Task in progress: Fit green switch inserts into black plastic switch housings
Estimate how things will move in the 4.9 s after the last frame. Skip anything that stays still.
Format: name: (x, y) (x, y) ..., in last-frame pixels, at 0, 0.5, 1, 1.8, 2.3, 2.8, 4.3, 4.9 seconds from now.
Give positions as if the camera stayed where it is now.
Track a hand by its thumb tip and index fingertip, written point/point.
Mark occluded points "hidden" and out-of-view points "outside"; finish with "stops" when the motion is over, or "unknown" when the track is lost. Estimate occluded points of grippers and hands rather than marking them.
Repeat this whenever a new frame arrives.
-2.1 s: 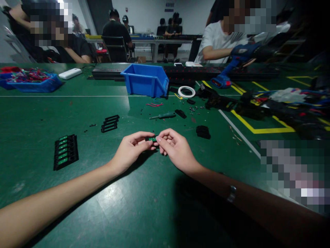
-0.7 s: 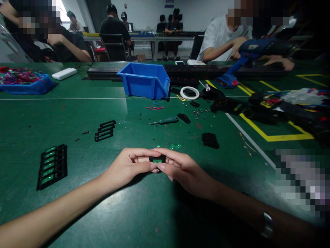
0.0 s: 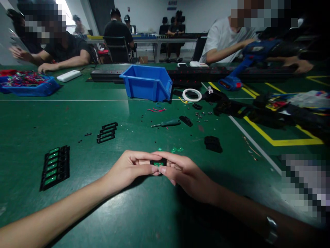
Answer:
black switch housing with green insert: (158, 163) (159, 164) (158, 161) (157, 159) (158, 162) (157, 162) (154, 178) (153, 174)
black rectangular plastic switch frame: (106, 138) (106, 138) (106, 138) (106, 138) (106, 138) (106, 138) (114, 146) (121, 156)
left hand: (158, 169)/(162, 159) (158, 169)/(163, 159) (157, 161)/(162, 156) (157, 162)/(163, 156) (156, 168)/(162, 160) (156, 167)/(162, 160) (115, 151)/(117, 150) (120, 165)/(127, 162)
right hand: (161, 167)/(151, 156) (160, 170)/(151, 158) (160, 165)/(150, 155) (159, 162)/(148, 155) (158, 165)/(149, 156) (157, 167)/(150, 156) (157, 185)/(153, 181) (158, 179)/(151, 171)

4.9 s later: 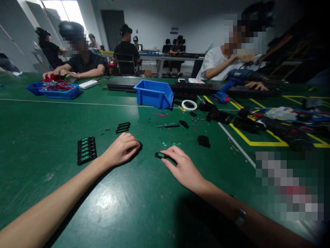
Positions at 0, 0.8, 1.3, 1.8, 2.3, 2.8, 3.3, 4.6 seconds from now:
black rectangular plastic switch frame: (136, 146) (136, 146) (137, 144) (138, 143) (146, 151) (152, 159) stops
left hand: (139, 148)/(142, 148) (140, 147)/(143, 146) (139, 147)/(143, 146) (140, 146)/(142, 141) (143, 152)/(142, 147) (149, 164)/(151, 156) (152, 166)/(156, 159) (149, 155)/(144, 163)
right hand: (165, 159)/(160, 154) (168, 156)/(165, 153) (166, 157)/(164, 160) (166, 159)/(163, 160) (165, 159)/(162, 162) (165, 162)/(160, 158) (163, 165)/(157, 159) (163, 162)/(161, 157)

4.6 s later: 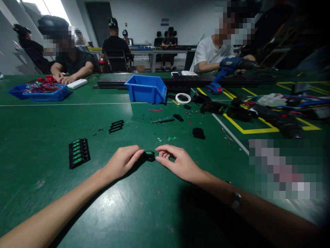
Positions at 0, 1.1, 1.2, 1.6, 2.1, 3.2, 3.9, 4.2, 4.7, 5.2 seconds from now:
left hand: (143, 153)/(138, 161) (147, 158)/(148, 152) (147, 157)/(148, 151) (147, 157)/(148, 151) (147, 158)/(148, 153) (147, 158)/(148, 155) (150, 167)/(150, 160) (147, 163)/(150, 158) (146, 164)/(151, 155) (148, 166)/(153, 156)

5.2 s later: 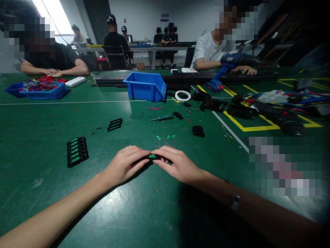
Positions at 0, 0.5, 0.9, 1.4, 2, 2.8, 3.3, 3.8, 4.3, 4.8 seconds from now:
left hand: (146, 164)/(152, 154) (148, 164)/(153, 157) (148, 163)/(152, 157) (147, 163)/(152, 156) (144, 161)/(150, 157) (146, 164)/(149, 158) (148, 165)/(149, 159) stops

